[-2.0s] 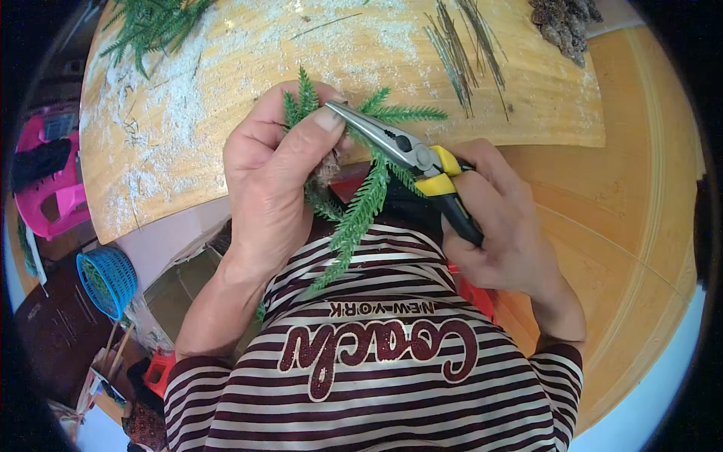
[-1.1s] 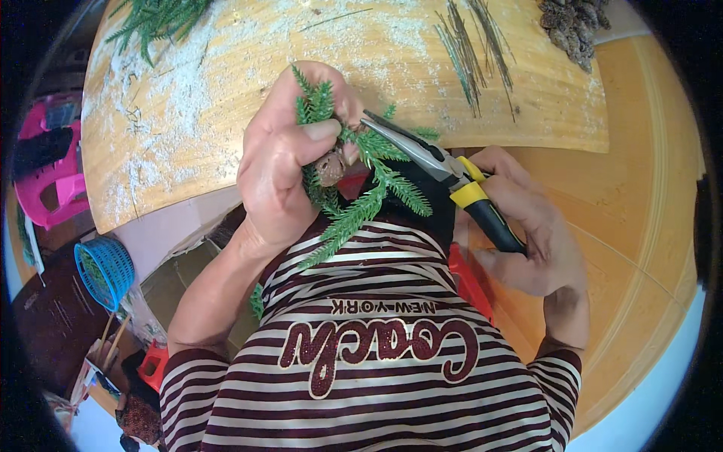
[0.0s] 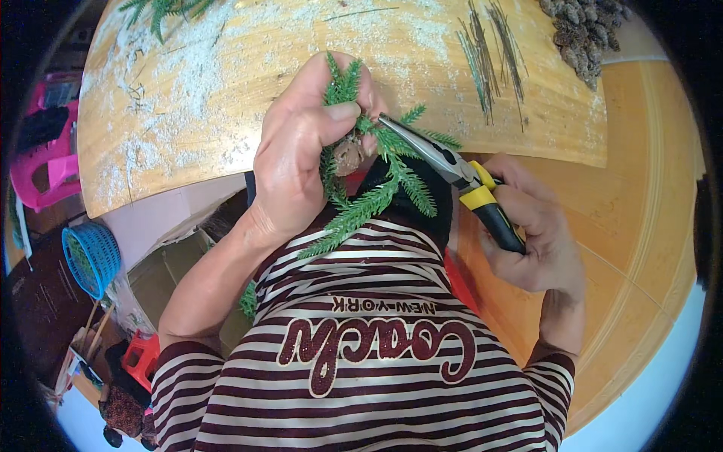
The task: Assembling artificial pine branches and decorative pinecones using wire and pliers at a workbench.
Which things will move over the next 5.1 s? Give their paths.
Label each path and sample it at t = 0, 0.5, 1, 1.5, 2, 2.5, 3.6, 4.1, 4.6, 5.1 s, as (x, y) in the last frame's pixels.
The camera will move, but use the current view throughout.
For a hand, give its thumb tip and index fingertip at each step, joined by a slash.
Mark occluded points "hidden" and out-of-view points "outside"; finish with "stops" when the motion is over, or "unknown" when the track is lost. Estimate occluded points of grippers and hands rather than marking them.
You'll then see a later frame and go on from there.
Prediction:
yellow and black needle-nose pliers: (465, 179) (474, 170) (472, 169) (467, 168) (457, 161) (487, 151) (486, 169) (491, 177) (492, 174) (484, 174)
small pine wreath with pinecone: (365, 158) (380, 150) (382, 147) (381, 142) (377, 135) (382, 138) (366, 160) (368, 166) stops
left hand: (340, 111)/(370, 100) (359, 85)/(370, 83) (369, 104)/(366, 104) (369, 101)/(365, 85) (366, 102)/(358, 81) (370, 99)/(364, 76) (358, 100)/(374, 92) (373, 116)/(376, 106) (365, 107)/(372, 95) (371, 106)/(386, 105)
right hand: (497, 239)/(493, 226) (495, 235)/(486, 213) (494, 255)/(478, 211) (490, 251)/(480, 211) (487, 229)/(478, 210) (510, 232)/(491, 192) (513, 251)/(488, 198) (518, 242)/(506, 212) (518, 240)/(507, 212) (508, 241)/(491, 202)

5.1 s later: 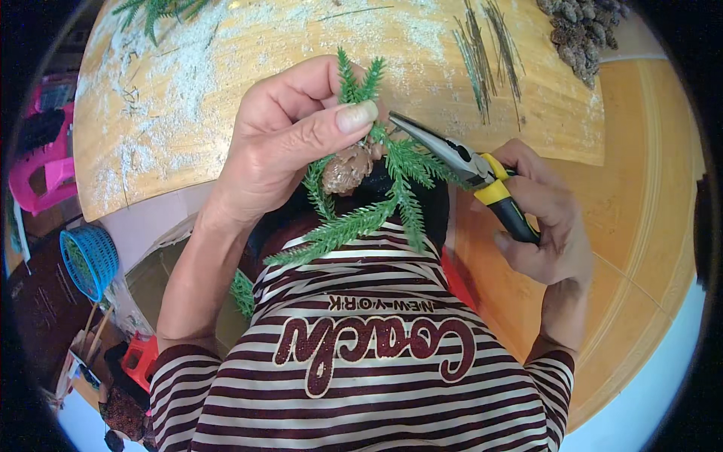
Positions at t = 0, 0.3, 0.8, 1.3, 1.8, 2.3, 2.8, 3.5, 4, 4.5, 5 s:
yellow and black needle-nose pliers: (480, 175) (481, 176) (478, 181) (472, 171) (557, 116) (560, 74) stops
small pine wreath with pinecone: (361, 169) (360, 167) (360, 168) (362, 158) (352, 148) (364, 140) (377, 109) (394, 94) (388, 89) (333, 81) (108, 105)
left hand: (365, 108)/(380, 107) (360, 102)/(375, 98) (368, 110)/(374, 109) (367, 98)/(368, 106) (343, 80)/(348, 79) (341, 75)/(351, 76) (324, 50)/(339, 44) (347, 75)/(354, 54) (341, 69)/(349, 53) (248, 59)/(258, 35) (65, 124)/(70, 107)
right hand: (505, 241)/(487, 202) (507, 256)/(485, 204) (500, 235)/(493, 212) (498, 228)/(493, 204) (551, 176)/(549, 157) (558, 101)/(567, 97) (554, 101)/(561, 94) (431, 129)/(440, 110) (411, 118)/(427, 98) (433, 121)/(440, 117) (424, 129)/(424, 126)

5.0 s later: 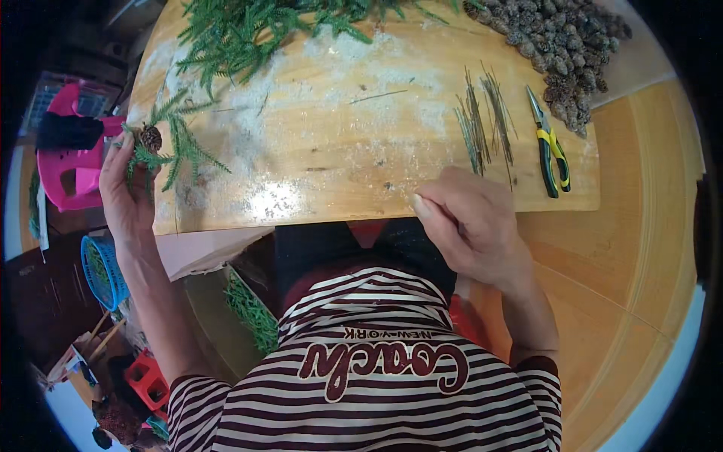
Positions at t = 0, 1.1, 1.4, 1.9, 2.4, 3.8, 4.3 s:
small pine wreath with pinecone: (164, 141) (178, 147) stops
plain small pine wreath: hidden hidden hidden hidden hidden (373, 15) (387, 67)
thin brown wire: hidden hidden hidden hidden (465, 140) (456, 168) (446, 171)
left hand: (123, 146)/(127, 132) (310, 131)/(312, 113) (349, 155)/(350, 144) (405, 167)/(406, 162) (479, 143)/(478, 153) (348, 54)/(349, 44) (343, 27)/(341, 10)
right hand: (424, 199)/(424, 197) (498, 149)/(508, 154) (509, 149)/(515, 153) (512, 162)/(515, 166) (476, 189)/(483, 188) (465, 209)/(474, 215) (459, 209)/(464, 217)

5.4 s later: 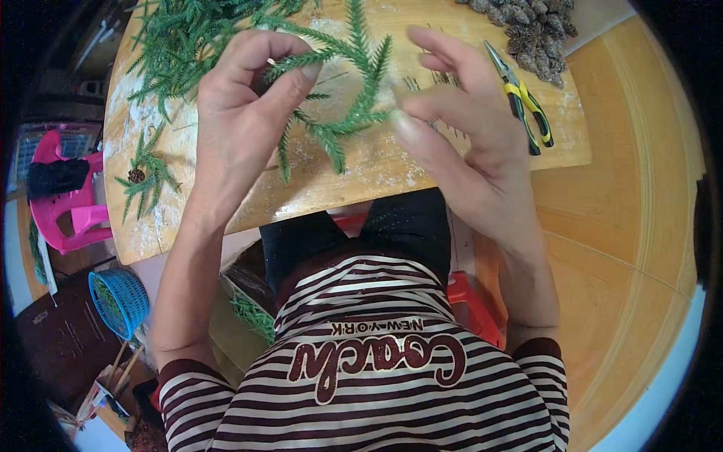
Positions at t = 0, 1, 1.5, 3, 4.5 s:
plain small pine wreath: (333, 88) (380, 102) (364, 106) (299, 98) (299, 98)
thin brown wire: (394, 96) (407, 60) (399, 64) (497, 92) (501, 107)
left hand: (311, 71)/(306, 56) (344, 123)/(354, 110) (318, 114)/(347, 96) outside (415, 47)/(426, 47)
right hand: (407, 119)/(413, 108) (398, 106)/(402, 119) (402, 122)/(401, 138) (492, 119)/(479, 125) (500, 136)/(497, 127)

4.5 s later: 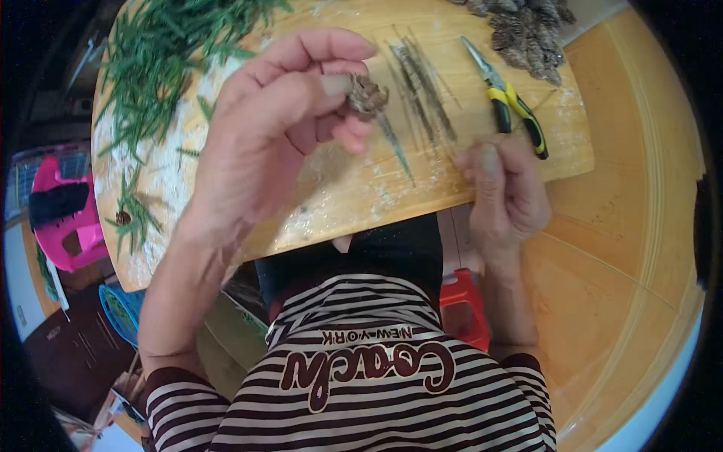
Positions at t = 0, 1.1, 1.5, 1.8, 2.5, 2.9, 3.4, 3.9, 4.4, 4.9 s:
thin brown wire: (474, 122) (320, 193) (330, 193) (344, 192) (343, 201) (343, 199) (355, 206) (361, 215) (374, 209) (369, 257)
small brown pinecone: (365, 96) (316, 197) (321, 197) (347, 190) (342, 197) (338, 194) (353, 206) (361, 215) (365, 221) (351, 250)
left hand: (340, 79)/(365, 68) (296, 216)/(298, 162) (300, 218)/(300, 162) (328, 192)/(344, 162) (311, 190)/(331, 167) (310, 177)/(332, 161) (325, 191)/(354, 184) (338, 199)/(362, 192) (372, 234)/(377, 195) (368, 278)/(373, 237)
right hand: (475, 157)/(470, 147) (353, 242)/(340, 234) (363, 238)/(342, 229) (370, 236)/(351, 223) (371, 236)/(360, 226) (377, 226)/(368, 220) (393, 236)/(388, 231) (394, 240)/(389, 234) (407, 241)/(407, 241) (401, 216)/(376, 205)

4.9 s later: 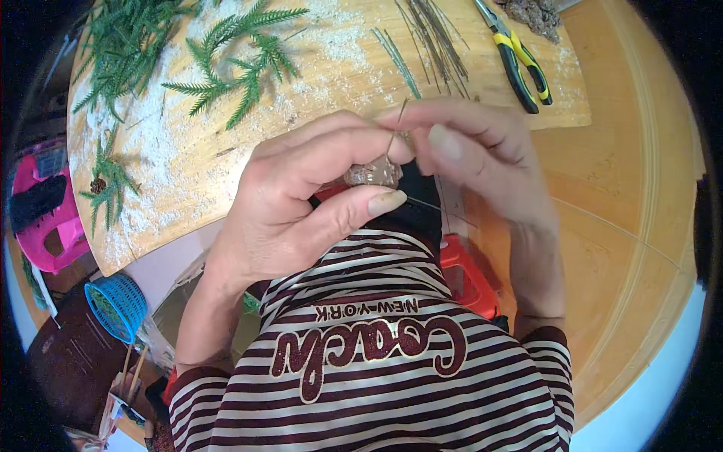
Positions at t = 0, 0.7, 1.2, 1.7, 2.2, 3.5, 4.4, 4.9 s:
thin brown wire: (395, 181) (396, 196) (385, 191) (384, 190) (356, 170) (364, 180) (372, 197) (368, 192)
small brown pinecone: (374, 173) (380, 190) (373, 183) (370, 184) (340, 165) (346, 180) (359, 187) (352, 185)
left hand: (395, 205)/(400, 157) (391, 209)/(400, 178) (379, 193)/(387, 161) (381, 199)/(377, 164) (357, 176)/(346, 145) (364, 198)/(350, 162) (365, 207)/(358, 168) (359, 200)/(353, 164)
right hand: (434, 130)/(400, 124) (384, 133)/(389, 151) (388, 117)/(392, 136) (388, 119)/(397, 136) (393, 202)/(398, 187) (417, 146)/(409, 154) (374, 145)/(381, 163) (372, 153)/(382, 158)

